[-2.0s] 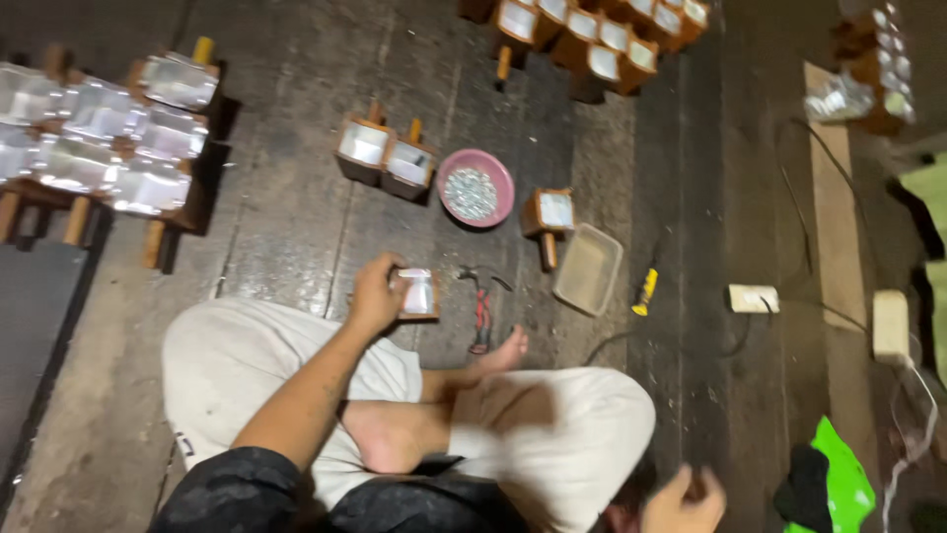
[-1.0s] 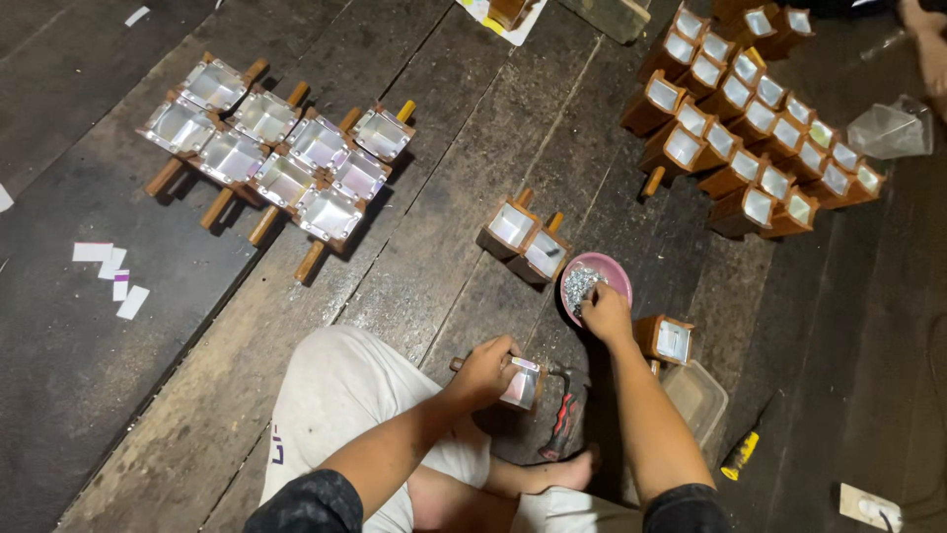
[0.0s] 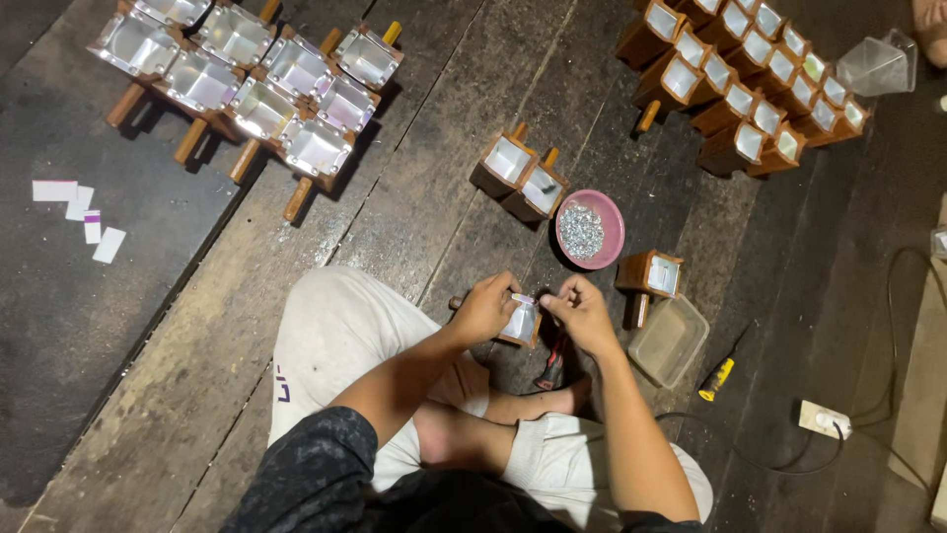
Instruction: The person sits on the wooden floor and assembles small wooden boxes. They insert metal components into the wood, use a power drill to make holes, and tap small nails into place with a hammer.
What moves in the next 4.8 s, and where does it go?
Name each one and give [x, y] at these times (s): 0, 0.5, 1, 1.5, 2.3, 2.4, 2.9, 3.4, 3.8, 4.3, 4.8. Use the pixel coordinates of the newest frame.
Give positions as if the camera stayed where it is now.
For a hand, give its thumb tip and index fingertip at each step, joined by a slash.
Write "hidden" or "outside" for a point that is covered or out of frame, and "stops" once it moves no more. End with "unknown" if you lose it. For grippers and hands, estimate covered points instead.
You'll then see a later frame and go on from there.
claw hammer with red and black handle: [555, 355] [555, 355] [555, 355] [555, 355] [555, 355] [555, 355] [569, 343] [595, 337] [550, 338] stops
small silver nail: [539, 298] [527, 303] [518, 297] [516, 296] hidden hidden hidden hidden hidden hidden hidden
right hand: [547, 298]/[560, 296] [533, 306]/[529, 300] [525, 299]/[524, 293] [515, 298]/[519, 290] [560, 316]/[574, 315] [563, 331]/[583, 334] [568, 340]/[575, 345] [573, 351]/[606, 322] [537, 355]/[556, 330] [534, 355]/[551, 324] [535, 358]/[558, 333]

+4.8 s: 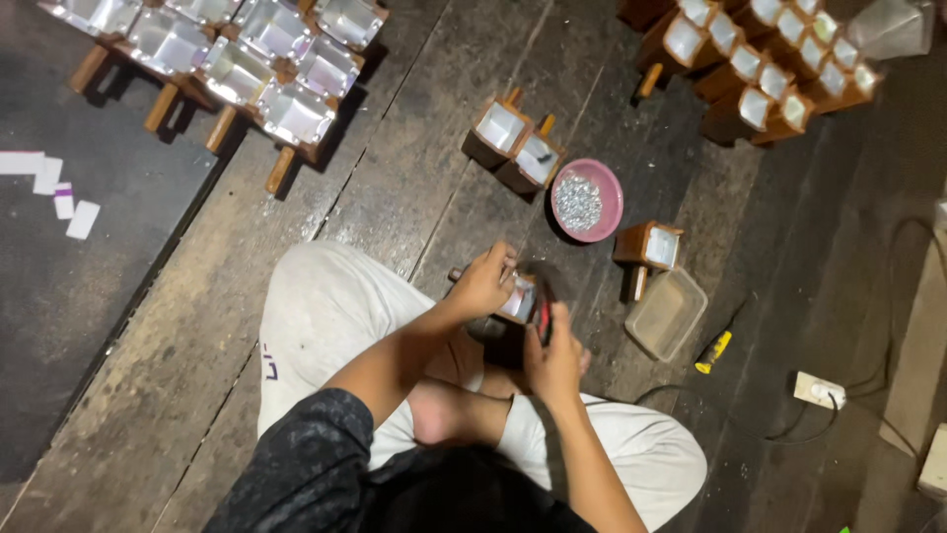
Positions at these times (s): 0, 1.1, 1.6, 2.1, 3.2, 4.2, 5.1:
small wooden box with metal lining and handle: [516, 298] [517, 296] [513, 269] [514, 272] [510, 277] stops
claw hammer with red and black handle: [543, 309] [582, 323] stops
thin shiny metal strip: hidden hidden hidden [663, 236] [548, 261] [516, 255] [513, 255]
left hand: [512, 277]/[512, 256] [511, 283]/[522, 258] [496, 264]/[500, 245] [501, 270]/[507, 244] [501, 263]/[503, 235] [509, 255]/[524, 235] [508, 256]/[518, 234]
right hand: [532, 331]/[555, 306] [557, 330]/[590, 296] [568, 329]/[576, 323] [649, 249]/[658, 244] [542, 262]/[547, 263] [517, 259]/[521, 253] [518, 263]/[520, 253]

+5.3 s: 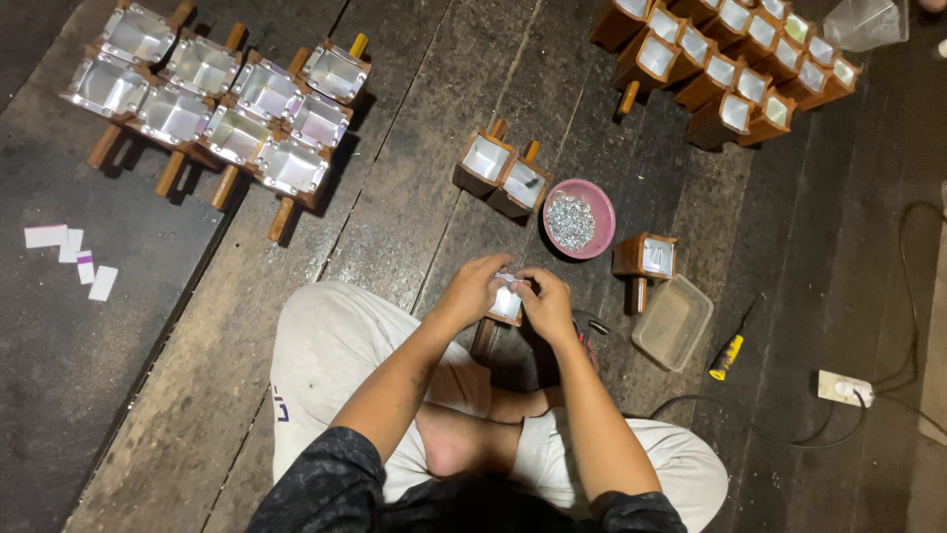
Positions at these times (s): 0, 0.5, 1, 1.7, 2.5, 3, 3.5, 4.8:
dark red power drill: hidden hidden hidden hidden hidden outside outside [628, 314]
right hand: [515, 285]/[515, 276] [519, 278]/[517, 274] [520, 281]/[518, 278] [516, 280]/[518, 276] outside unknown

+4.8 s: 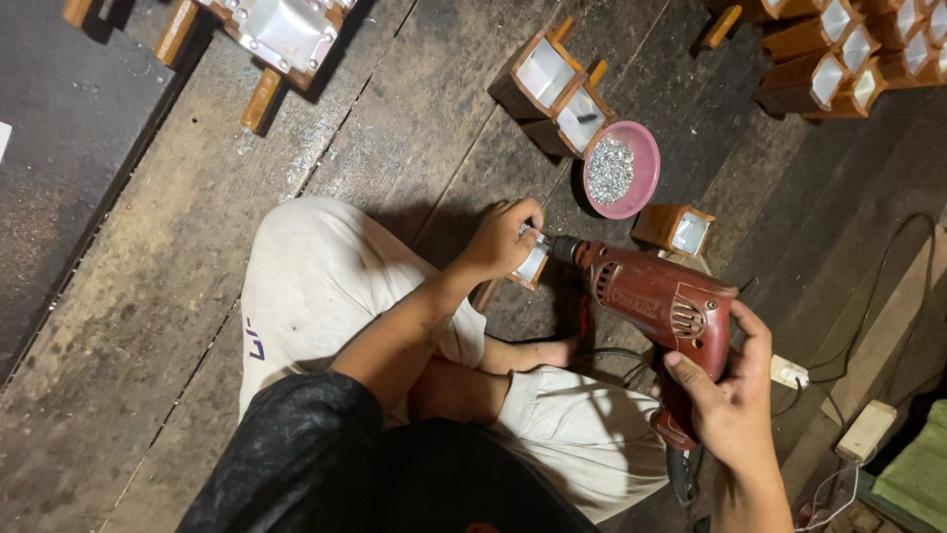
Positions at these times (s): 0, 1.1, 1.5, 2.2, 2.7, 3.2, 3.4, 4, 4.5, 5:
small wooden box with metal lining and handle: [530, 262] [527, 262] [528, 263] [527, 264] [528, 265] [526, 258] [525, 253] [517, 247] [517, 252] [525, 253]
dark red power drill: [656, 301] [653, 298] [653, 298] [639, 289] [638, 289] [710, 337] [789, 450] [574, 500] hidden hidden
left hand: [531, 234]/[537, 228] [528, 233]/[532, 230] [528, 232]/[532, 232] [525, 234]/[530, 233] [525, 236]/[529, 236] [528, 232]/[532, 232] [530, 229]/[537, 228] [525, 220]/[535, 214] [526, 224]/[535, 218] [529, 225]/[525, 205]
right hand: [671, 359]/[727, 307] [667, 360]/[720, 308] [666, 358]/[719, 307] [657, 346]/[705, 285] [657, 346]/[703, 287] [733, 409]/[810, 358] [798, 523]/[866, 512] [617, 451]/[608, 448] [711, 403]/[733, 402] [601, 189]/[597, 180]

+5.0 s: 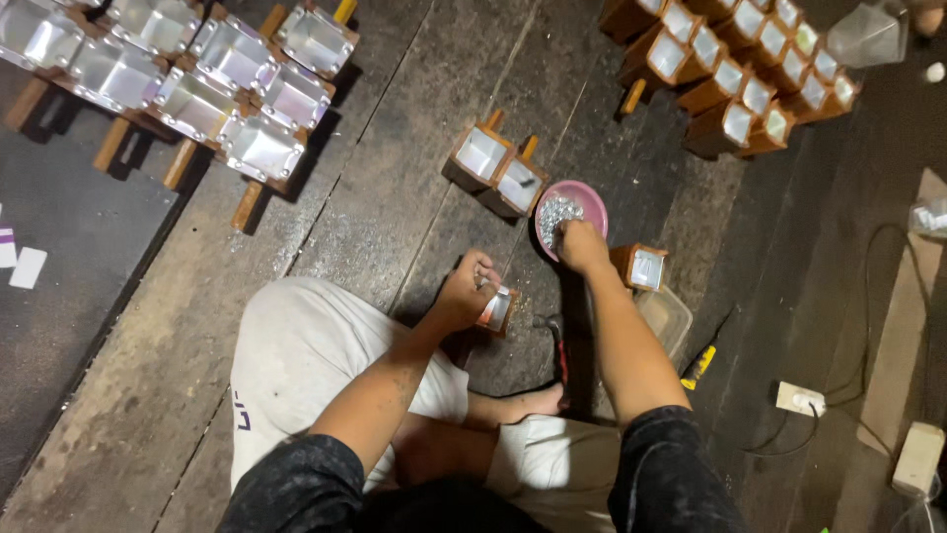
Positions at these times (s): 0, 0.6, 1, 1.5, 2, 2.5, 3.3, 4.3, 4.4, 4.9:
claw hammer with red and black handle: [561, 355] [561, 355] [561, 355] [561, 355] [561, 355] [562, 356] [526, 332] [526, 331] [551, 333] [543, 349]
left hand: [493, 282]/[488, 265] [498, 284]/[495, 272] [499, 284]/[497, 272] [499, 283]/[496, 270] [495, 282]/[495, 272] [496, 283]/[491, 272] [494, 281]/[494, 274] [495, 285]/[487, 277] [493, 281]/[487, 269] [495, 297]/[506, 277]
right hand: [562, 243]/[558, 236] [562, 261]/[565, 259] [521, 294]/[519, 279] [509, 290]/[506, 284] [503, 291]/[504, 283] [545, 356]/[563, 353] [519, 350]/[533, 326] [523, 349]/[530, 325] [542, 347]/[557, 326] [538, 355]/[545, 342]

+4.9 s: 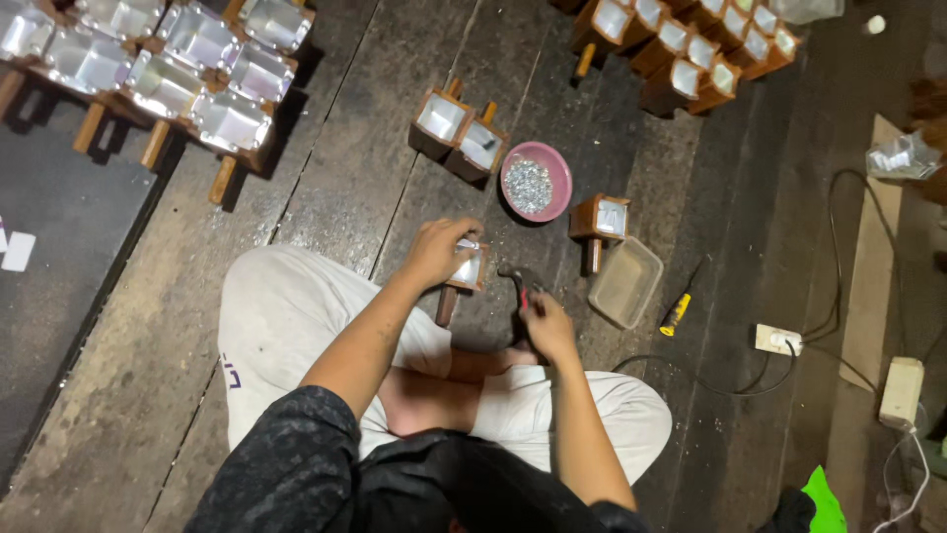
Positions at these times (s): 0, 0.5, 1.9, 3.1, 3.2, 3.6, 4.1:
dark red power drill: hidden [617, 519] [579, 256] [532, 244] stops
left hand: [472, 253]/[480, 231] [449, 249]/[463, 217] [455, 250]/[453, 228] [450, 249]/[447, 234] stops
right hand: [521, 308]/[527, 298] [656, 516]/[657, 525] [600, 304]/[634, 245] [559, 286]/[583, 232] [557, 285]/[582, 234] [555, 286]/[579, 230] [551, 289]/[575, 236]

